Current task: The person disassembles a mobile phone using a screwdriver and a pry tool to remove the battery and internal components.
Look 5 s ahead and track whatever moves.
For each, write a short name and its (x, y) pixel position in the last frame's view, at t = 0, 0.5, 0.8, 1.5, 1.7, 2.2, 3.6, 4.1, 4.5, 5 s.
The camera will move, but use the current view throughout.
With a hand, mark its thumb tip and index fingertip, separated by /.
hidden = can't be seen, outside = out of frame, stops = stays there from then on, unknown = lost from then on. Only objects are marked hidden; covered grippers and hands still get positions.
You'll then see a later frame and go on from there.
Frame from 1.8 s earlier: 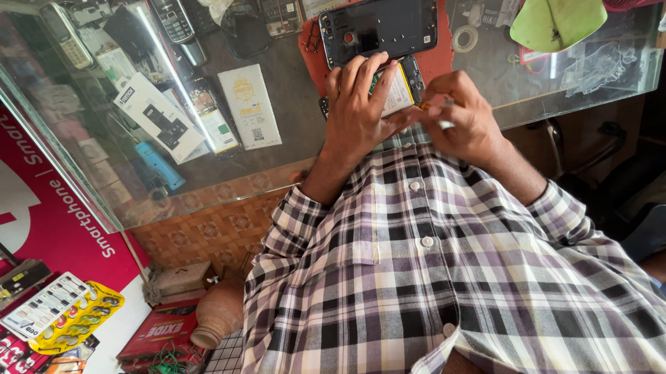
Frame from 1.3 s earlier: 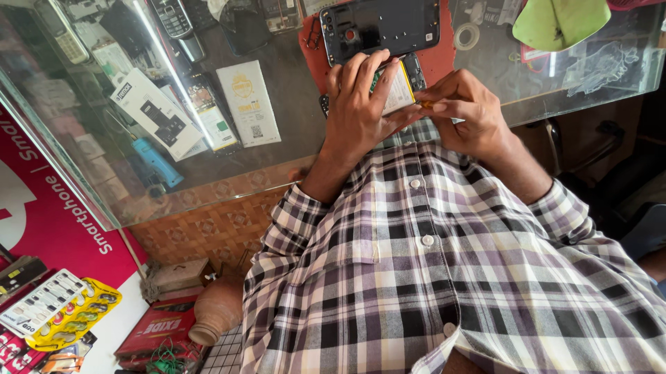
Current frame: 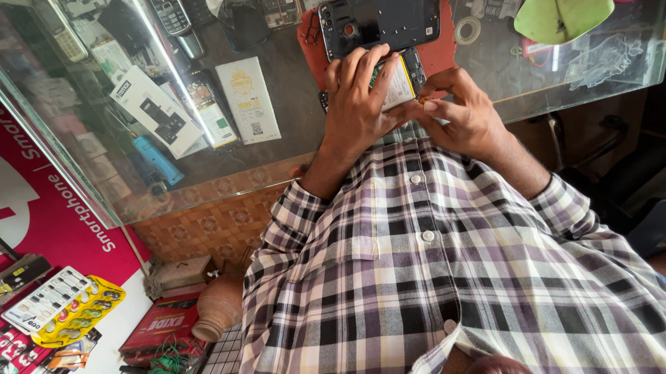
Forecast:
opened smartphone with exposed battery: (393, 84) (395, 85) (397, 85) (397, 87) (397, 86) (396, 87) (383, 89) (382, 93) (377, 41) (370, 47)
orange screwdriver: (427, 101) (428, 102) (426, 102) (433, 103) (438, 96) (439, 95) (468, 54) (459, 47) (417, 54) (418, 64)
left hand: (421, 105)/(395, 55) (420, 107)/(394, 57) (420, 106)/(396, 59) (429, 109)/(399, 58) (431, 108)/(399, 56) (430, 109)/(397, 60) (395, 119)/(367, 71) (387, 110)/(363, 88) (362, 64)/(356, 55) (377, 66)/(375, 63)
right hand: (414, 111)/(423, 99) (422, 105)/(426, 98) (427, 115)/(422, 108) (430, 109)/(440, 93) (435, 100)/(439, 85) (428, 99)/(451, 75) (483, 70)/(476, 31) (469, 69)/(463, 38) (429, 69)/(418, 51) (419, 60)/(420, 34)

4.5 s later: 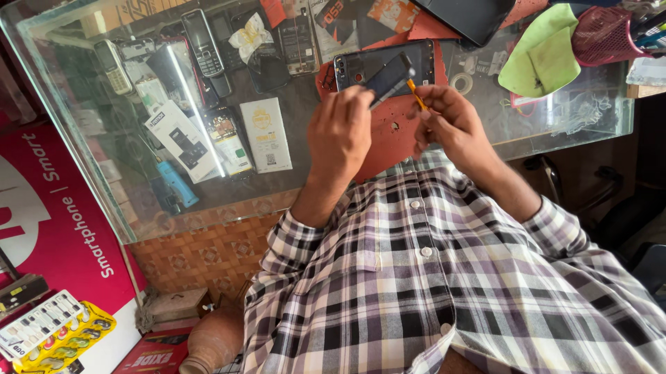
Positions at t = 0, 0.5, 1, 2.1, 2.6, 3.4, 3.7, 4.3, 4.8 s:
opened smartphone with exposed battery: (383, 83) (377, 88) (374, 83) (399, 130) (409, 142) (404, 148) (407, 150) (410, 151) (412, 148)
orange screwdriver: (417, 97) (417, 105) (412, 102) (438, 109) (497, 80) (495, 110) (500, 113) (488, 89) (495, 118)
left hand: (369, 101)/(365, 94) (382, 104)/(381, 101) (371, 98)/(368, 99) (399, 134)/(394, 118) (400, 132)/(397, 120) (407, 137)/(404, 123) (410, 142)/(407, 120) (415, 142)/(410, 121) (415, 141)/(409, 109)
right hand: (427, 110)/(418, 94) (418, 101)/(420, 80) (417, 107)/(424, 78) (424, 112)/(431, 95) (489, 84)/(499, 75) (481, 113)/(496, 105) (484, 117)/(501, 105) (482, 90)/(486, 87) (476, 118)/(496, 107)

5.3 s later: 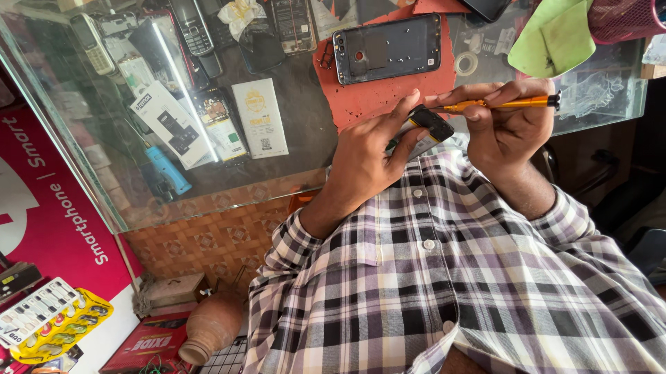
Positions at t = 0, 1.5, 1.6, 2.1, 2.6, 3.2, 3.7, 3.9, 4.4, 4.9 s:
opened smartphone with exposed battery: (420, 136) (424, 178) (424, 179) (393, 108) (400, 107) (401, 109) (404, 114) (404, 110) stops
orange screwdriver: (497, 104) (457, 104) (455, 106) (521, 64) (460, 94) (437, 101) (432, 96) (436, 114) (427, 34) (443, 25)
small black plastic speaker cover: hidden hidden hidden hidden (401, 63) (399, 65) (405, 51) (408, 45) (408, 46) (416, 34)
left hand: (422, 132)/(417, 89) (436, 181)/(428, 166) (437, 182)/(426, 167) (393, 94)/(387, 71) (397, 84)/(383, 51) (397, 85)/(385, 52) (398, 80)/(389, 57) (396, 76)/(387, 56) (388, 72)/(389, 58) (380, 74)/(384, 58)
right hand: (477, 105)/(498, 94) (448, 117)/(443, 109) (446, 120)/(438, 112) (507, 69)/(510, 65) (439, 86)/(455, 85) (421, 92)/(435, 91) (422, 100)/(427, 98) (424, 101)/(432, 103) (429, 47)/(419, 24) (438, 36)/(441, 29)

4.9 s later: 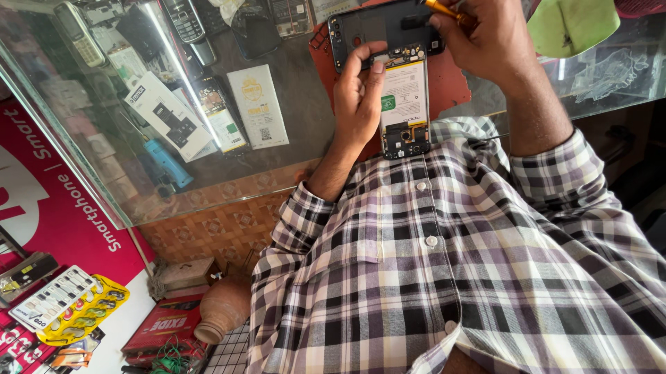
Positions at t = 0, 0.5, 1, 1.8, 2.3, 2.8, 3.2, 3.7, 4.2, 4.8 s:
opened smartphone with exposed battery: (403, 102) (397, 107) (404, 111) (397, 107) (403, 111) (404, 114) (411, 115) (411, 118) (411, 118) (401, 117)
orange screwdriver: (445, 10) (444, 63) (436, 67) (497, 16) (507, 34) stops
small black plastic speaker cover: (416, 21) (425, 35) stops
left hand: (379, 66)/(383, 48) (376, 75)/(372, 50) (392, 80)/(385, 53) (381, 72)/(384, 59) (395, 76)/(396, 60) (402, 79)/(404, 61) (409, 78)/(415, 53) (410, 77)/(416, 52) (410, 77)/(417, 57) (393, 80)/(392, 53)
right hand: (440, 22)/(444, 14) (429, 68)/(444, 56) (422, 81)/(440, 66) (512, 33)/(511, 23) (425, 81)/(431, 59) (422, 79)/(428, 62) (426, 82)/(426, 66) (424, 76)/(424, 64) (424, 79)/(426, 67) (442, 77)/(436, 65)

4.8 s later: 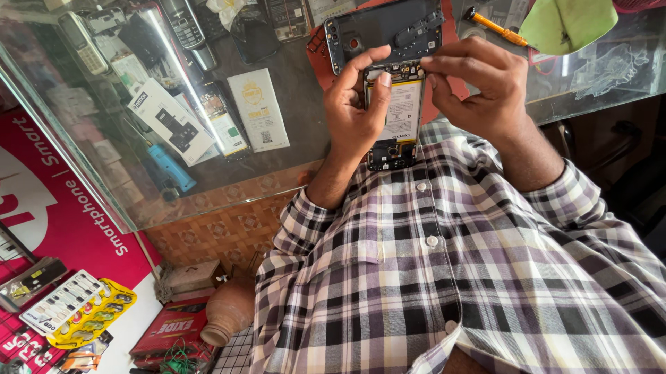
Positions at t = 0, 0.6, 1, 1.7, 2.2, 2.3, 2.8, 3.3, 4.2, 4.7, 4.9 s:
opened smartphone with exposed battery: (395, 114) (391, 116) (395, 113) (397, 114) (385, 121) (388, 126) (396, 149) (402, 157) (407, 156) (431, 151) (435, 155)
long metal pry tool: hidden hidden hidden hidden (493, 74) (466, 77) (457, 81) (566, 134) (558, 130) (575, 120) (561, 109)
left hand: (386, 77)/(385, 51) (399, 81)/(386, 61) (403, 77)/(394, 65) (406, 83)/(392, 50) (388, 88)/(373, 61) (391, 94)/(376, 65) (407, 125)/(392, 95) (417, 135)/(403, 104) (424, 135)/(408, 109) (451, 156)/(437, 101) (455, 163)/(446, 105)
right hand: (435, 73)/(428, 61) (431, 93)/(420, 86) (518, 42)/(511, 39) unknown

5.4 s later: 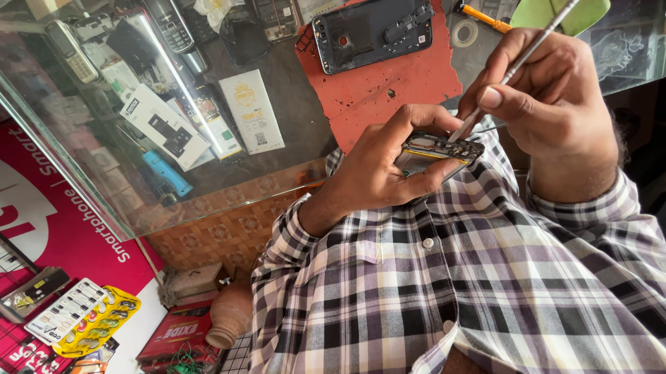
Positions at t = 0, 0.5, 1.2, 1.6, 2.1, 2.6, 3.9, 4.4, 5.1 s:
opened smartphone with exposed battery: (435, 161) (412, 164) (408, 199) (410, 201) (410, 194) (408, 193) (392, 132) (402, 96) (404, 89)
long metal pry tool: (514, 69) (553, 86) (475, 86) (466, 97) (481, 88) (501, 85) (537, 37) (424, 77) (444, 101)
left hand: (456, 172)/(446, 127) (440, 165)/(436, 90) (452, 187)/(451, 104) (451, 194)/(447, 133) (450, 184)/(455, 132) (441, 159)/(445, 156) (404, 94)/(401, 87) (405, 75)/(391, 73) (401, 65)/(388, 68)
right hand: (488, 94)/(495, 96) (503, 97)/(524, 80) (468, 143)/(457, 114) (470, 153)/(463, 131) (468, 139)/(459, 115) (475, 127)/(475, 120) (496, 56)/(490, 53) (421, 72)/(425, 47) (454, 37)/(461, 27)

